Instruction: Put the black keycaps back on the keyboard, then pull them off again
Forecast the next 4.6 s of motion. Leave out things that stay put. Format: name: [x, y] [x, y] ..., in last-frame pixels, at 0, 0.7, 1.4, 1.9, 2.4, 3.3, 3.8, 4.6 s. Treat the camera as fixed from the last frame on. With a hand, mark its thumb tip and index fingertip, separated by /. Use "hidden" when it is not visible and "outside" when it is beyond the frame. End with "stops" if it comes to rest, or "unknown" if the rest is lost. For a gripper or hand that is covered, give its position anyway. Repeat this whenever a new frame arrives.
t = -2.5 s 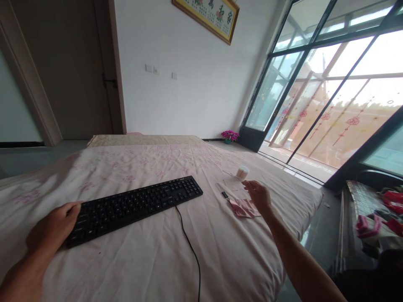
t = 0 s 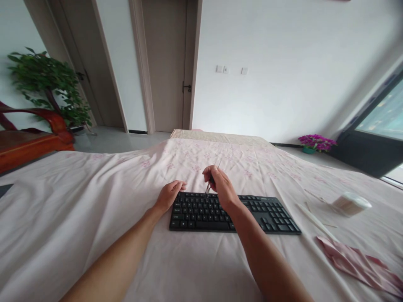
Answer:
wire keycap puller: [211, 180] [186, 188] [181, 182] stops
left hand: [182, 183]/[187, 185] [176, 183]/[180, 183] [180, 194]/[181, 192] [180, 191]/[181, 193] [179, 190]/[181, 191] [181, 194]/[182, 191] [179, 193]/[181, 191] [181, 189]/[182, 189]
right hand: [214, 168]/[205, 175] [184, 183]/[184, 184] [179, 182]/[178, 182] [178, 183]/[178, 184] [178, 184]/[178, 184] [183, 181]/[181, 183] [179, 183]/[178, 184] [182, 181]/[181, 183]

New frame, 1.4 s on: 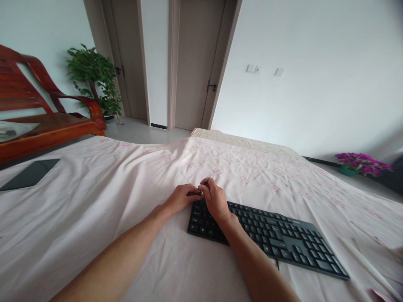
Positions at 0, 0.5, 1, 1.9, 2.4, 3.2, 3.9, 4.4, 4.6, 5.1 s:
wire keycap puller: [205, 186] [206, 187] [206, 188] [207, 186] [205, 186] [208, 186] [216, 183] stops
left hand: [201, 198]/[201, 196] [202, 194]/[201, 197] [201, 193]/[202, 195] [202, 198]/[203, 194] [200, 196]/[202, 195] [203, 193]/[203, 193] [195, 189]/[197, 186] [196, 182]/[199, 180] stops
right hand: [202, 185]/[201, 185] [202, 186]/[201, 187] [202, 188]/[201, 188] [207, 185]/[204, 187] [202, 186]/[201, 187] [206, 185]/[204, 186] [217, 180]/[213, 181] stops

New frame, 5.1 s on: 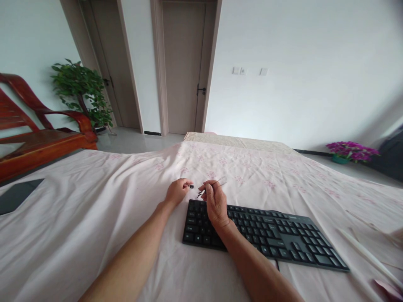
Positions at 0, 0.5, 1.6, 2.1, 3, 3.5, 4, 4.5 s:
black keycap: hidden hidden hidden hidden [203, 201] [200, 198] [198, 188] [198, 184]
left hand: [186, 187]/[193, 184] [189, 185]/[195, 184] [204, 201]/[203, 202] [205, 199]/[203, 200] [201, 204]/[204, 202] [201, 199]/[201, 199] [195, 189]/[198, 188] [196, 186]/[198, 184]
right hand: [209, 185]/[205, 185] [211, 185]/[207, 188] [202, 191]/[202, 194] [205, 191]/[204, 192] [217, 183]/[213, 185] stops

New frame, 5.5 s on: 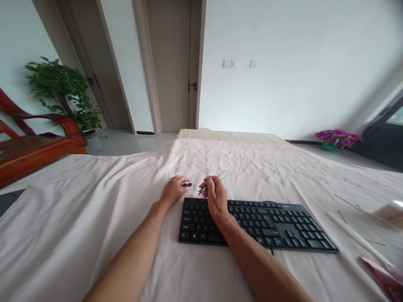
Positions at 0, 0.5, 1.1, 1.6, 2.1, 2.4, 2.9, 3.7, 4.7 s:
wire keycap puller: [210, 185] [211, 185] [206, 191] [203, 188] [206, 189] [207, 189] [211, 186] stops
black keycap: hidden hidden hidden hidden hidden hidden [199, 191] [192, 183] [186, 184]
left hand: [187, 188]/[190, 182] [186, 186]/[188, 182] [204, 202]/[202, 193] [205, 202]/[203, 200] [204, 199]/[204, 201] [203, 197]/[203, 198] [200, 195]/[201, 190] [194, 184]/[195, 184] [184, 188]/[186, 181]
right hand: [210, 179]/[205, 181] [211, 179]/[206, 181] [206, 184]/[203, 187] [199, 188]/[198, 190] [200, 189]/[200, 191] [202, 187]/[201, 189] [211, 181]/[209, 184] stops

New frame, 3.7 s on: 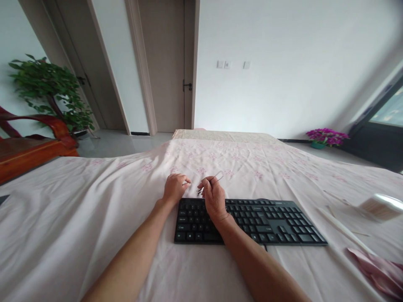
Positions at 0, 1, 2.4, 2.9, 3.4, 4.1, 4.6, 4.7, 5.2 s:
left hand: [190, 184]/[190, 184] [180, 188]/[182, 181] [189, 185]/[189, 181] [191, 188]/[193, 186] [191, 192]/[192, 185] [187, 189]/[192, 187] [189, 188]/[191, 185] [190, 187]/[191, 185] [173, 173]/[176, 177]
right hand: [206, 180]/[203, 184] [206, 180]/[202, 185] [212, 176]/[208, 180] stops

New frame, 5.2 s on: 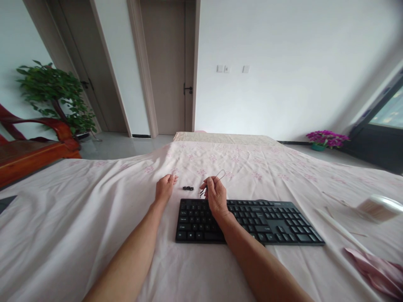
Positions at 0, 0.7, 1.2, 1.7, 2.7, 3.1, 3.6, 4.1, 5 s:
wire keycap puller: [211, 184] [210, 185] [210, 184] [216, 182] [201, 188] [206, 190] [208, 191] [210, 193] [207, 197]
left hand: [174, 175]/[177, 178] [175, 174]/[178, 178] [172, 173]/[176, 176] [182, 177]/[187, 180] [202, 191]/[198, 201] [200, 199]/[201, 202] [206, 203]/[202, 204] [207, 201]/[204, 204] [202, 200]/[199, 200]
right hand: [210, 178]/[206, 183] [210, 179]/[205, 183] [210, 179]/[205, 184] [217, 174]/[211, 181] [199, 192]/[199, 200] [204, 189]/[202, 197] [205, 189]/[203, 196] [208, 189]/[205, 197] [206, 193]/[198, 196]

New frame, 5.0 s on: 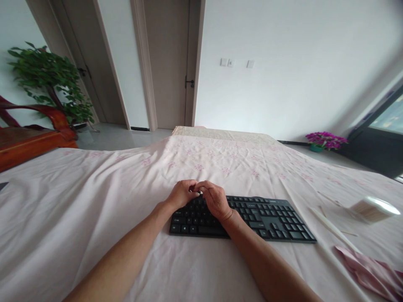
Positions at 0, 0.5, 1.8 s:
wire keycap puller: [203, 191] [209, 184] [214, 182]
black keycap: [196, 192] [194, 183] [192, 181]
left hand: [198, 194]/[195, 194] [195, 187]/[198, 181] [191, 184]/[196, 180]
right hand: [202, 187]/[194, 190] [212, 180]/[205, 182] [212, 179]/[205, 182]

